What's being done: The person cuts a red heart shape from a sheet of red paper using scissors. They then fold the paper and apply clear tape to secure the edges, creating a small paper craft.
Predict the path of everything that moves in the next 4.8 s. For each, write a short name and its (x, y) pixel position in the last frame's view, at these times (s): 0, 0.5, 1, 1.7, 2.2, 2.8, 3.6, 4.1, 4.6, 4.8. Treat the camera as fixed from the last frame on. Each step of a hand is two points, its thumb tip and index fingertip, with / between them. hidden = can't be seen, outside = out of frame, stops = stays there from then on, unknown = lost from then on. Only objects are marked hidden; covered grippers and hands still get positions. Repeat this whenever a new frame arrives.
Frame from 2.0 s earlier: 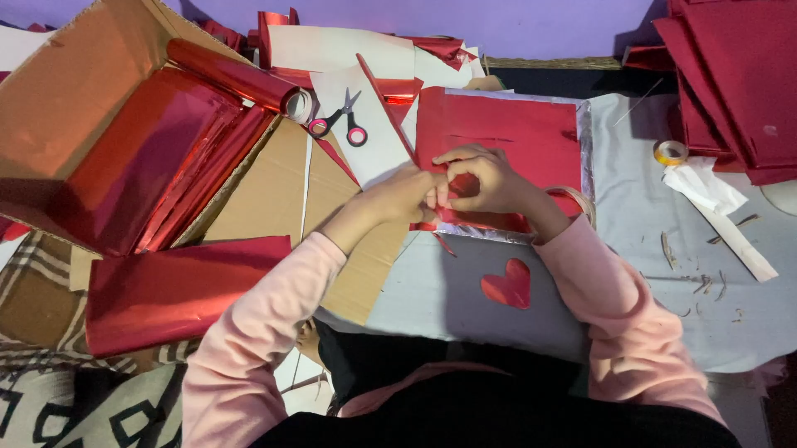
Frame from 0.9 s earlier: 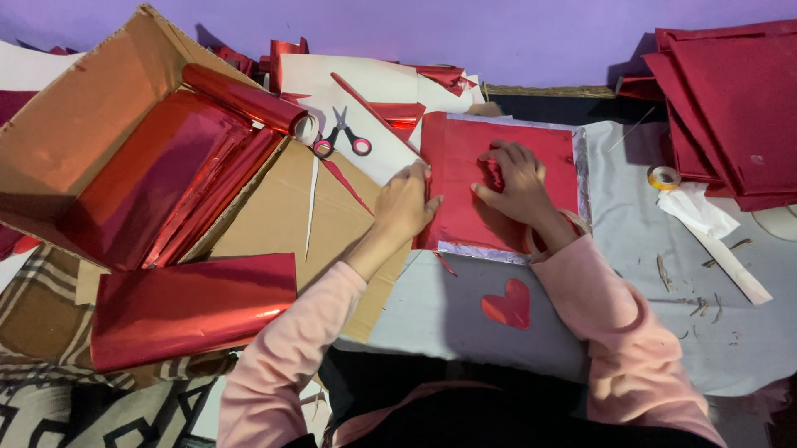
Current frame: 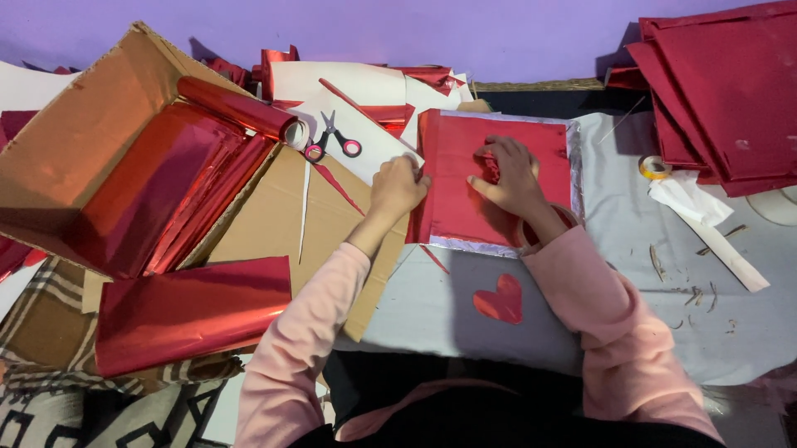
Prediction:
red and silver foil card with hearts: (496, 182) (494, 176) (497, 157) (488, 80) (475, 164) (468, 171) stops
clear tape roll: (550, 229) (550, 229) (550, 229) (591, 213) (601, 204) (573, 198) (522, 87) (485, 112) (488, 117) (481, 113)
curled red foil sheet with white back: (364, 139) (366, 140) (383, 138) (416, 159) (440, 175) (365, 152) (290, 124) stops
left hand: (429, 180)/(416, 171) (429, 163)/(422, 165) (443, 130)/(443, 143) (436, 49)/(429, 84) (465, 244)/(475, 230) (402, 178)/(409, 167) (489, 81)/(487, 63) (471, 80)/(463, 80) (471, 92)/(464, 88) (464, 82)/(453, 83)
right hand: (468, 179)/(477, 156) (473, 175)/(481, 147) (515, 143)/(520, 119) (575, 252)/(595, 183) (562, 236)/(633, 153) (546, 226)/(576, 162) (511, 144)/(554, 37) (490, 144)/(501, 58) (494, 138)/(505, 61) (498, 126)/(511, 79)

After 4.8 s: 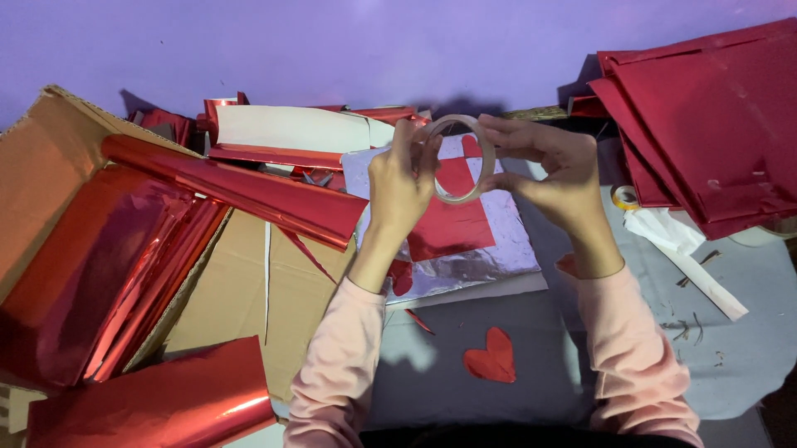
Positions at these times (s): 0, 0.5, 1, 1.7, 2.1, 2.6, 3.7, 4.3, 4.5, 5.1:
clear tape roll: (457, 159) (452, 164) (464, 164) (482, 188) (485, 192) (478, 196) (472, 207) (513, 173) (516, 168) (536, 259)
black and pink scissors: (314, 178) (314, 178) (314, 178) (314, 178) (314, 178) (314, 178) (314, 178) (325, 197) (330, 190) (306, 174)
curled red foil sheet with white back: (255, 194) (255, 194) (255, 194) (255, 194) (255, 194) (255, 194) (255, 194) (198, 212) (197, 207) (204, 205)
left hand: (439, 138)/(428, 138) (436, 136)/(425, 144) (445, 142)/(435, 144) (486, 174)/(472, 149) (473, 164)/(473, 152) (458, 151)/(459, 149) (435, 154)/(422, 127) (308, 212)/(279, 205) (346, 195)/(302, 190) (284, 184)/(287, 186)
right hand: (479, 183)/(488, 135) (480, 182)/(488, 126) (493, 139)/(496, 139) (483, 143)/(479, 148) (477, 154)/(481, 141) (466, 168)/(493, 161) (485, 187)/(475, 161) (523, 138)/(522, 109) (526, 136)/(530, 105) (536, 238)/(544, 212)

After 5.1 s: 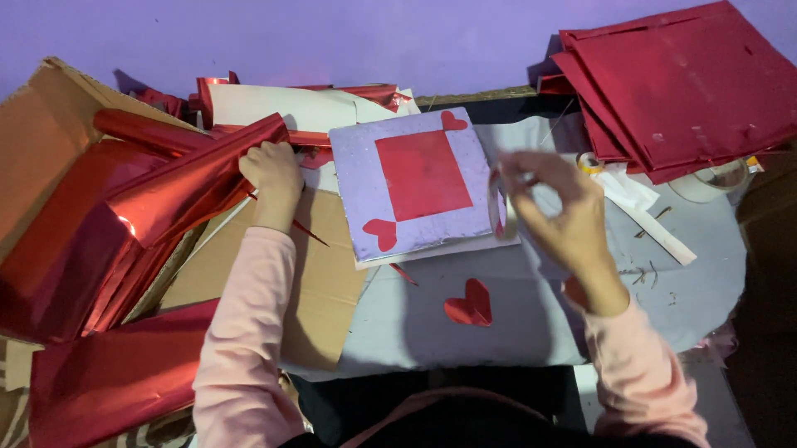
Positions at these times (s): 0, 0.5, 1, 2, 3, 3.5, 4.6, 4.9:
clear tape roll: (502, 202) (472, 133) (479, 126) (471, 147) (460, 159) (463, 143) (456, 166) (471, 170)
black and pink scissors: (296, 152) (263, 170) (412, 60) (421, 112) (414, 113) (420, 125) (419, 134) (344, 171)
curled red foil sheet with white back: (199, 178) (203, 188) (210, 190) stops
left hand: (276, 161)/(278, 164) (258, 190)/(245, 177) (443, 84)/(435, 16) (392, 142)/(411, 107) (378, 149)/(397, 91) (384, 150)/(405, 105) (396, 129)/(390, 130) (338, 182)/(324, 149)
right hand: (501, 181)/(507, 158) (484, 106)/(489, 84) (491, 100)/(500, 58) (465, 117)/(465, 82) (469, 116)/(467, 62) (464, 115)/(471, 57) (457, 111)/(455, 80) (481, 111)/(480, 67)

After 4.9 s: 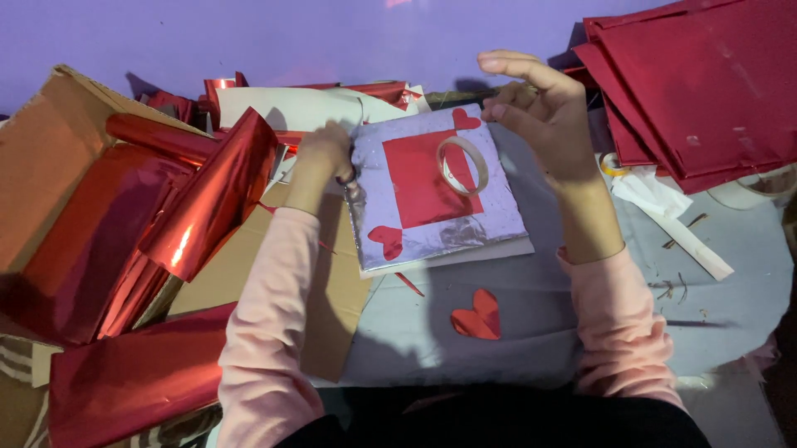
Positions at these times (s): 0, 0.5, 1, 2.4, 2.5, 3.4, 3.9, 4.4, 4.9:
red and silver foil card with hearts: (432, 184) (432, 184) (432, 184) (427, 196) (427, 195) (429, 187) (439, 158) (441, 104) (430, 118)
black and pink scissors: (350, 172) (331, 164) (331, 164) (331, 164) (331, 164) (343, 175) (336, 157) (345, 160) (345, 159)
left hand: (344, 182)/(330, 149) (438, 149)/(428, 101) (413, 184)/(413, 177) (373, 243)/(379, 241) (366, 246)/(376, 240) (346, 225)/(341, 177) (349, 189)/(304, 131) (345, 176)/(323, 116) (347, 167)/(315, 122)
right hand: (490, 114)/(489, 68) (466, 151)/(434, 137) (453, 184)/(421, 179) (456, 253)/(460, 248) (456, 253)/(458, 249) (446, 247)/(451, 245) (479, 143)/(477, 148) (469, 48)/(473, 54) (455, 87)/(468, 82)

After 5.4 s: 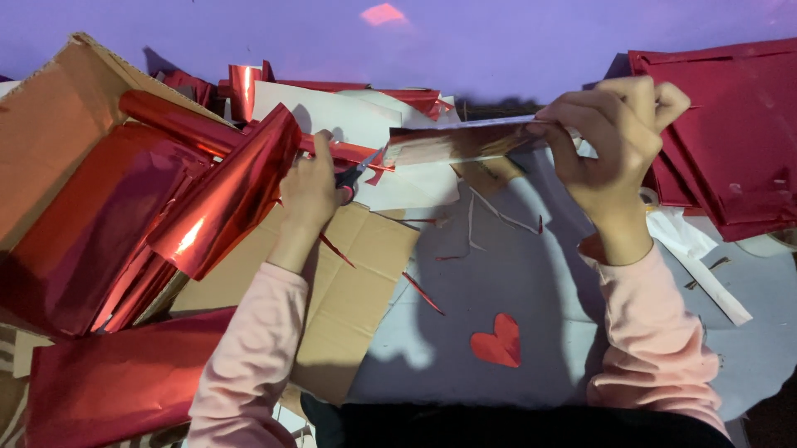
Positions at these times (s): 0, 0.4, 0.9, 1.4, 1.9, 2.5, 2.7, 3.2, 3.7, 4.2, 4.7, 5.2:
red and silver foil card with hearts: (486, 141) (486, 143) (492, 150) (495, 130) (493, 133) (490, 130) (490, 130) (492, 125) (490, 120) (495, 122) stops
black and pink scissors: (355, 174) (323, 135) (390, 138) (318, 111) (339, 124) (344, 106) (340, 107) (347, 94) (339, 81) (357, 80) (376, 80) (383, 80)
left hand: (340, 192)/(325, 138) (329, 160)/(294, 95) (367, 163)/(337, 71) (338, 139)/(325, 134) (301, 160)/(315, 81) (285, 136)/(308, 57) (286, 138)/(314, 51) (290, 101)/(314, 19) (277, 79)/(277, 65) (302, 83)/(309, 65) (319, 93)/(323, 69) (334, 76)/(337, 75)
right hand: (535, 114)/(538, 113) (513, 133)/(521, 129) (499, 147)/(507, 137) (517, 104)/(526, 105) (512, 90)/(528, 82) (496, 77)/(518, 78) (498, 74)/(518, 76) (503, 55)/(523, 69) (504, 53)/(519, 63) (507, 56)/(520, 70) (506, 60)/(519, 71) (510, 62)/(523, 77)

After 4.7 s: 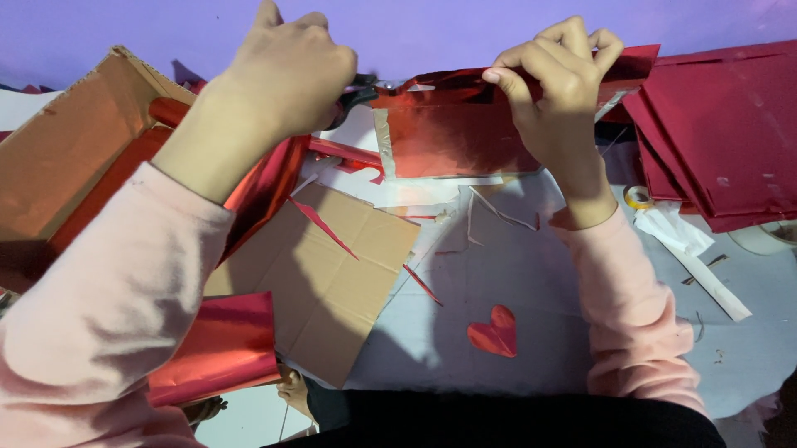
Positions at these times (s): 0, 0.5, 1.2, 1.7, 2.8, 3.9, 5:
red and silver foil card with hearts: (473, 124) (477, 127) (483, 133) (485, 135) (500, 119) (510, 115) (509, 121)
black and pink scissors: (371, 90) (377, 89) (405, 91) (424, 91) (431, 77) (443, 68) (473, 72)
left hand: (321, 102)/(324, 80) (334, 86)/(336, 86) (367, 98)/(379, 98) (395, 97)/(391, 93) (387, 88)/(396, 80) (400, 72)/(403, 71) (430, 79)/(441, 74)
right hand: (482, 67)/(494, 77) (487, 69)/(498, 82) (485, 74)/(495, 82) (487, 78)/(502, 85) (598, 83)/(613, 59) (612, 71)/(604, 64) (593, 74)/(591, 80)

